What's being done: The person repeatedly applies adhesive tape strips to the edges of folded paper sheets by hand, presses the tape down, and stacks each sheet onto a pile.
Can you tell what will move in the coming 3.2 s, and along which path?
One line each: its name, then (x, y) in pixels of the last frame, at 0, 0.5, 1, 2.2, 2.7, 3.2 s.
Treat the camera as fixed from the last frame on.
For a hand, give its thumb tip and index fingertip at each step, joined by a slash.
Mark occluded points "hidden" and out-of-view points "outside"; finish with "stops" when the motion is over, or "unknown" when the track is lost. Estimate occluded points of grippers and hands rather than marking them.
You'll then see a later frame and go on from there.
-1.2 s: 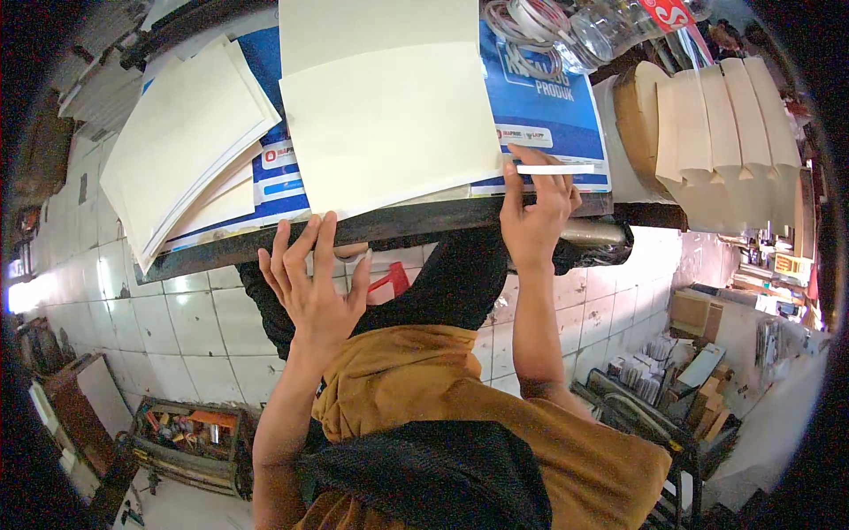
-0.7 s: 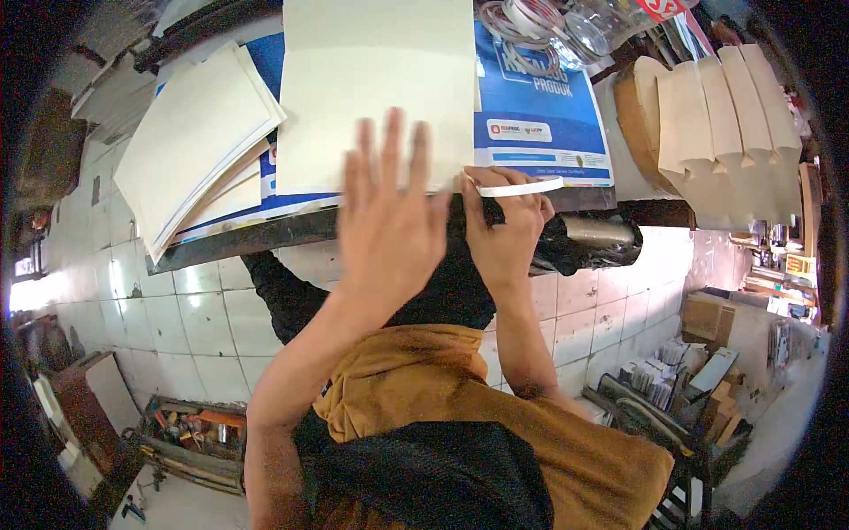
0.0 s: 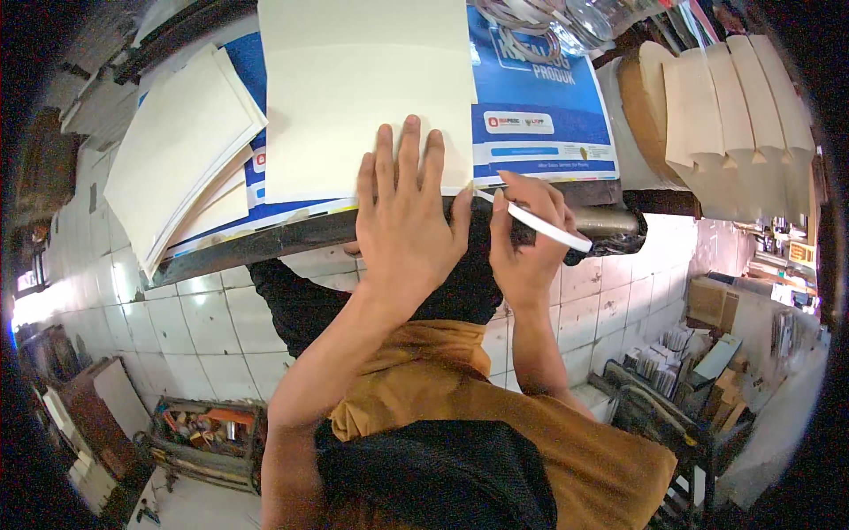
white tape roll: (548, 227) (604, 248) (567, 233) (415, 215) (457, 202) (567, 161)
cream folded paper sheet: (369, 130) (351, 134) (177, 158) stops
cream folded paper sheet: (365, 29) (365, 29) (365, 29) (373, 125) (382, 125) (383, 128)
left hand: (463, 192)/(434, 134) (405, 195)/(425, 126) (281, 150)/(268, 95) (348, 264)/(270, 228) (351, 259)/(312, 220) (350, 260)/(325, 216)
right hand: (501, 197)/(505, 178) (595, 226)/(603, 208) (607, 236)/(589, 200) (348, 211)/(339, 165) (402, 197)/(402, 154) (521, 156)/(527, 135)

